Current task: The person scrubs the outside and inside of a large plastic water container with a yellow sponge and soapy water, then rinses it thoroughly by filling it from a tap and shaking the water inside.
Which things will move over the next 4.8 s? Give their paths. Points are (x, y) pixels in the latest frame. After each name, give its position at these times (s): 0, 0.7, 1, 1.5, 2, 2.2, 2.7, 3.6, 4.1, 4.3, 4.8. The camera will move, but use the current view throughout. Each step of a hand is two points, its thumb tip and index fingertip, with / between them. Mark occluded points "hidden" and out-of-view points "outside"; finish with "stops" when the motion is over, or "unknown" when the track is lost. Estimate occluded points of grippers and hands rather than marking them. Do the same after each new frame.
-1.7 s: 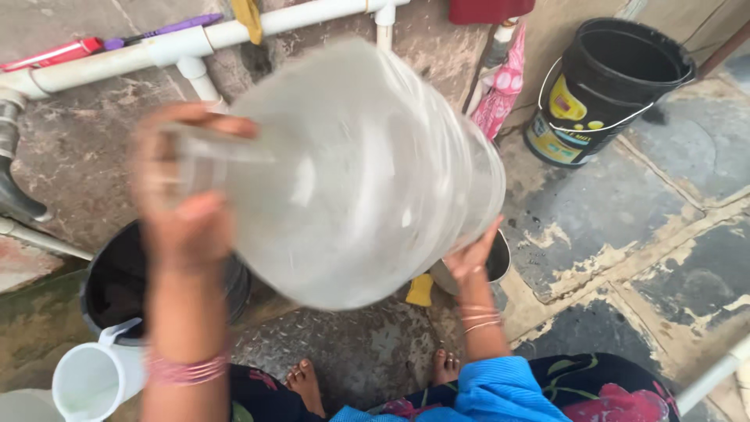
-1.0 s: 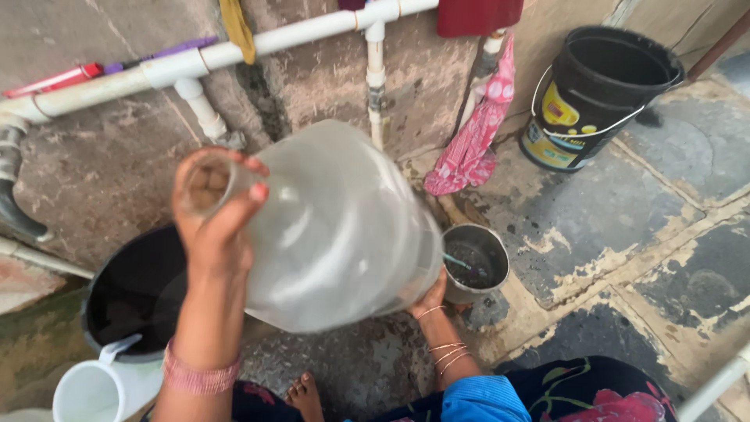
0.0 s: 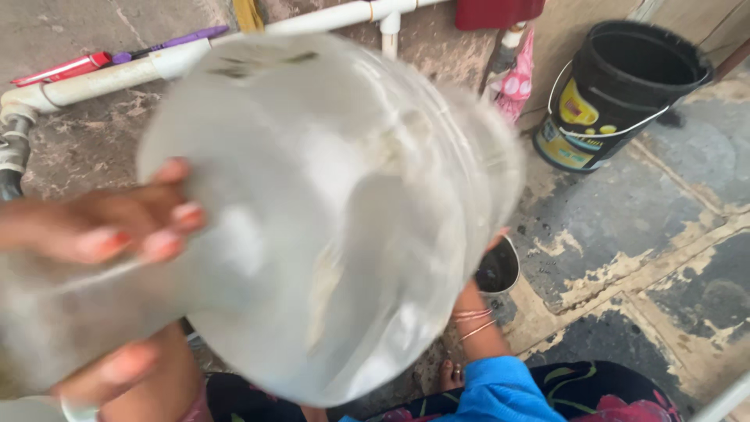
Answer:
large clear plastic water container: (334, 205) (331, 202) (326, 223) (340, 246) (326, 243) (318, 190) (383, 233) (421, 241) (414, 118) (400, 135) (398, 222)
left hand: (171, 296)/(102, 206) (201, 180)/(182, 145) (171, 236)/(147, 165) (186, 179)/(171, 162) (154, 176)/(137, 162) (29, 206)/(24, 176) (215, 208)/(226, 214) (270, 216)/(284, 230) (159, 153)/(174, 149) (161, 163)/(182, 167) (244, 201)/(256, 215)
right hand: (488, 224)/(454, 195) (463, 230)/(434, 216) (491, 229)/(437, 230) (459, 240)/(432, 242) (446, 230)/(426, 224) (491, 219)/(471, 195) (504, 191)/(511, 189) (528, 185)/(563, 192) (689, 144)/(630, 100) (644, 149)/(605, 112) (514, 179)/(530, 184)

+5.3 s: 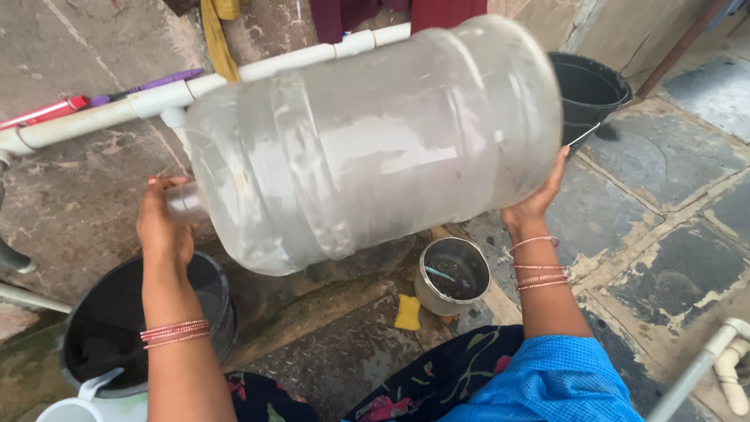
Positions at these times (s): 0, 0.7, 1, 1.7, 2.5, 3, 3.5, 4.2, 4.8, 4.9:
large clear plastic water container: (375, 145) (351, 146) (348, 151) (343, 142) (367, 245) (378, 146) (363, 231) (363, 148) (387, 189) (400, 125)
left hand: (150, 180)/(180, 181) (146, 181)/(147, 169) (139, 196)/(139, 195) (149, 196)/(150, 191) (220, 225)/(223, 239) (178, 182)/(190, 173) (200, 202)/(213, 226) (142, 179)/(156, 179) (211, 185)/(218, 185) (173, 172)/(177, 163)
right hand: (571, 151)/(539, 122) (512, 152)/(490, 150) (543, 155)/(511, 139) (531, 142)/(521, 143) (463, 187)/(480, 199) (574, 152)/(547, 119) (478, 181)/(481, 190) (579, 156)/(558, 124) (536, 143)/(536, 165) (593, 132)/(584, 146)

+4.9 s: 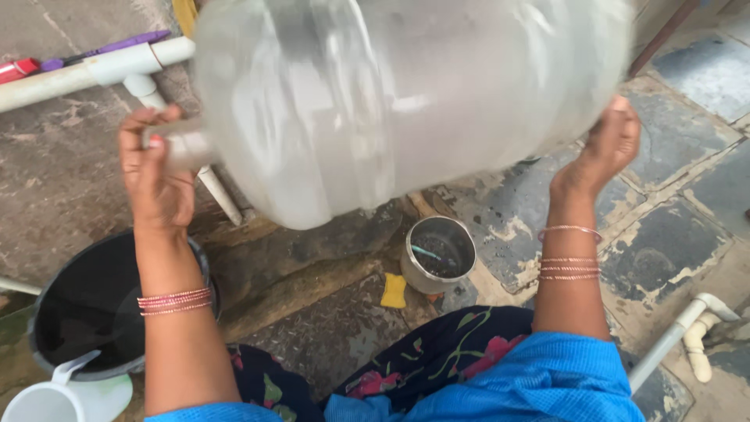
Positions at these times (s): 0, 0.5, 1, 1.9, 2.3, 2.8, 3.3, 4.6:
large clear plastic water container: (404, 91) (394, 165) (382, 113) (356, 228) (399, 105) (369, 185) (366, 85) (384, 113)
left hand: (159, 136)/(164, 126) (215, 158)/(225, 167) (175, 143)/(170, 141) (197, 169)/(200, 194) (187, 129)/(132, 70) (202, 146)/(199, 151) (130, 153)/(127, 133) (152, 151)/(162, 142)
right hand: (604, 104)/(592, 120) (559, 137)/(539, 142) (557, 118)/(546, 116) (458, 184)/(466, 199) (561, 138)/(510, 128) (505, 154)/(486, 158) (551, 123)/(536, 108) (588, 138)/(558, 97)

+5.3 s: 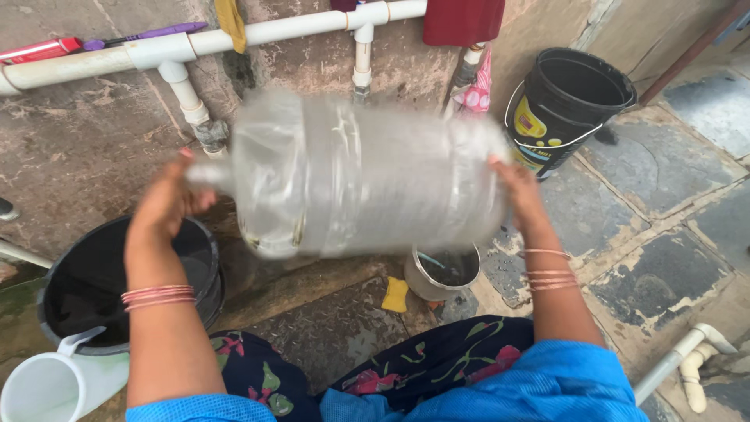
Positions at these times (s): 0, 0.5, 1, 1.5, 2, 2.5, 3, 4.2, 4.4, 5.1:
large clear plastic water container: (368, 178) (398, 120) (368, 217) (418, 128) (368, 215) (382, 112) (369, 151) (374, 218) (378, 136) (373, 231)
left hand: (189, 155)/(198, 164) (147, 149)/(166, 141) (206, 183)/(217, 202) (168, 135)/(174, 125) (187, 156)/(208, 180) (123, 138)/(132, 113) (158, 145)/(178, 158) (214, 184)/(223, 202) (187, 144)/(198, 147) (223, 188)/(221, 205)
right hand: (494, 165)/(494, 166) (577, 142)/(539, 117) (486, 170)/(492, 181) (593, 143)/(558, 114) (496, 166)/(482, 170) (602, 147)/(567, 120) (567, 142)/(522, 130) (476, 169)/(498, 180) (517, 148)/(508, 139) (487, 178)/(493, 184)

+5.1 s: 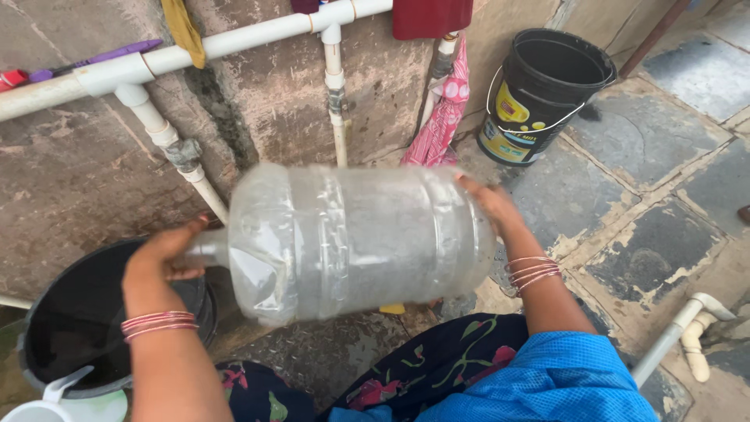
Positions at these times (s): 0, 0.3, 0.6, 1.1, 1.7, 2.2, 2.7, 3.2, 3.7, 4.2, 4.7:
large clear plastic water container: (357, 240) (327, 115) (324, 145) (295, 220) (323, 214) (331, 176) (295, 175) (302, 204) (298, 105) (356, 230) (364, 128)
left hand: (200, 213)/(200, 229) (106, 174)/(80, 159) (57, 192)/(77, 172) (305, 165)/(275, 144) (194, 153)/(178, 133) (168, 175)/(173, 166) (131, 194)/(128, 170) (190, 166)/(134, 151) (133, 144)/(100, 111) (267, 184)/(237, 195) (170, 154)/(188, 138)
right hand: (465, 176)/(473, 180) (540, 155)/(524, 139) (530, 153)/(495, 130) (394, 185)/(408, 155) (354, 178)/(385, 138) (524, 138)/(518, 141) (490, 176)/(474, 185) (454, 210)/(434, 216) (521, 152)/(497, 141) (491, 195)/(474, 222) (556, 150)/(534, 144)

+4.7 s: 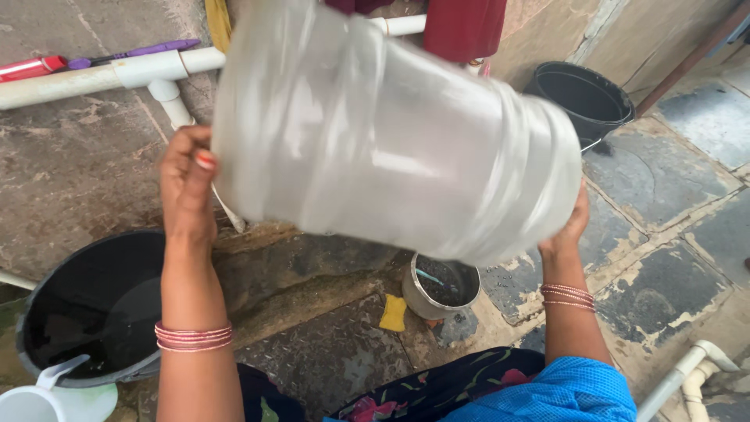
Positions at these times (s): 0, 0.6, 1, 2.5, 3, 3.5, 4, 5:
large clear plastic water container: (393, 143) (361, 255) (388, 152) (388, 161) (369, 241) (394, 163) (373, 243) (376, 160)
left hand: (203, 152)/(219, 138) (277, 201)/(242, 213) (282, 172)/(232, 137) (223, 158)/(230, 155) (249, 181)/(242, 205) (214, 151)/(235, 170) (279, 192)/(242, 208) (235, 165)/(199, 139)
right hand: (581, 181)/(558, 173) (505, 219)/(489, 241) (577, 184)/(548, 171) (579, 188)/(552, 192) (508, 218)/(488, 248) (570, 185)/(545, 181) (522, 208)/(506, 232) (554, 192)/(532, 191)

